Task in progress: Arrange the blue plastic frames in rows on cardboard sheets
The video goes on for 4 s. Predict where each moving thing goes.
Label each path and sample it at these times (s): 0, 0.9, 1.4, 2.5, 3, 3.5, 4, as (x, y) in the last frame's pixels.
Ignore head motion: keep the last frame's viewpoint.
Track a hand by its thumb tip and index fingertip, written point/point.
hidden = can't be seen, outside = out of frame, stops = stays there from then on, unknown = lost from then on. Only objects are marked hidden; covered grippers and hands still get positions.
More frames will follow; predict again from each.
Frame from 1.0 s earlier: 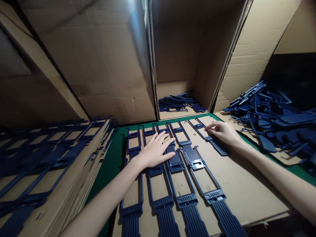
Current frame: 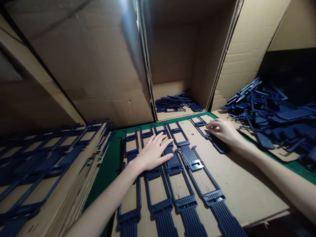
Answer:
blue plastic frame: (209, 135) (196, 137) stops
blue plastic frame: hidden hidden hidden hidden hidden (244, 116) (221, 116)
right hand: (207, 129)/(207, 131) (199, 132)/(193, 128) (199, 132)/(193, 129) (202, 128)/(200, 123) (230, 123)/(239, 119) (233, 120)/(227, 118) (231, 118)/(223, 112)

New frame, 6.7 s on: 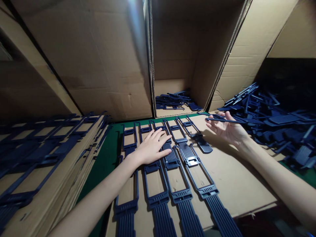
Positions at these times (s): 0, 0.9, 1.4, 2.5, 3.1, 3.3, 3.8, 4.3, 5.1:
blue plastic frame: (227, 120) (230, 154) (220, 173) (226, 174) stops
right hand: (224, 111)/(222, 116) (208, 142)/(202, 136) (205, 156)/(195, 151) (211, 156)/(206, 154) (209, 158)/(201, 153) (209, 158)/(202, 154) (203, 149)/(195, 142) (203, 148)/(196, 143) (205, 140)/(205, 141)

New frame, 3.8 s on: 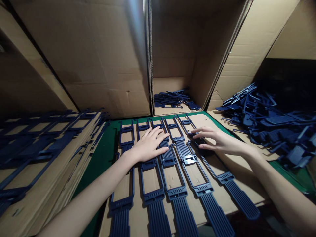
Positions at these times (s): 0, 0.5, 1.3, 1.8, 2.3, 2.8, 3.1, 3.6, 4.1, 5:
blue plastic frame: hidden hidden hidden hidden hidden hidden hidden (247, 128) (227, 111) (214, 134)
right hand: (200, 148)/(192, 141) (199, 147)/(193, 142) (201, 139)/(202, 140) (200, 146)/(200, 145) (200, 146)/(200, 145) (201, 135)/(200, 135) (225, 125)/(230, 121) (235, 129)/(238, 132) (223, 118)/(222, 118) (207, 114)/(208, 111)

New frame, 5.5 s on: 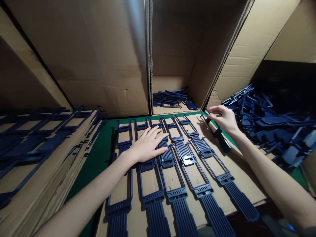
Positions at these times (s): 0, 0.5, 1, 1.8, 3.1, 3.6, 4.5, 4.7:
blue plastic frame: (216, 132) (210, 132) (209, 132) (206, 130) stops
right hand: (208, 115)/(208, 111) (198, 121)/(196, 120) (198, 122)/(194, 122) (193, 124)/(190, 121) (194, 128)/(189, 123) stops

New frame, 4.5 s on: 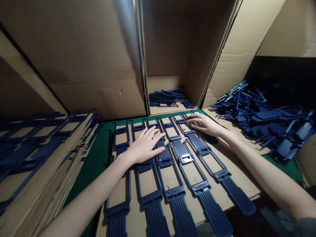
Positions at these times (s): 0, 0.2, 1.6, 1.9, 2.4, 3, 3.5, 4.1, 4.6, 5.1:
right hand: (192, 126)/(186, 123) (192, 125)/(186, 123) (264, 120)/(259, 112) (262, 119)/(256, 115) (252, 122)/(250, 116) (257, 137)/(288, 134) (260, 130)/(276, 126) (273, 133)/(280, 127) (284, 132)/(312, 125) (293, 133)/(312, 121)

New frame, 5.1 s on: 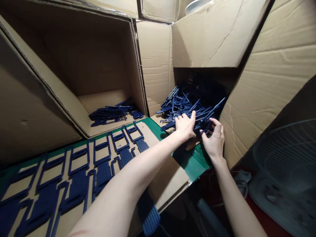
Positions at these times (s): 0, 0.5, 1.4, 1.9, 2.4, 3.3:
bunch of blue plastic frames: (188, 120) (190, 123) (189, 125) (179, 103) (168, 78) (115, 118)
left hand: (195, 136)/(193, 111) (195, 130)/(192, 115) (192, 126)/(191, 122) unknown
right hand: (204, 131)/(210, 118) (201, 133)/(212, 123) (196, 136)/(199, 124) (193, 136)/(199, 125) stops

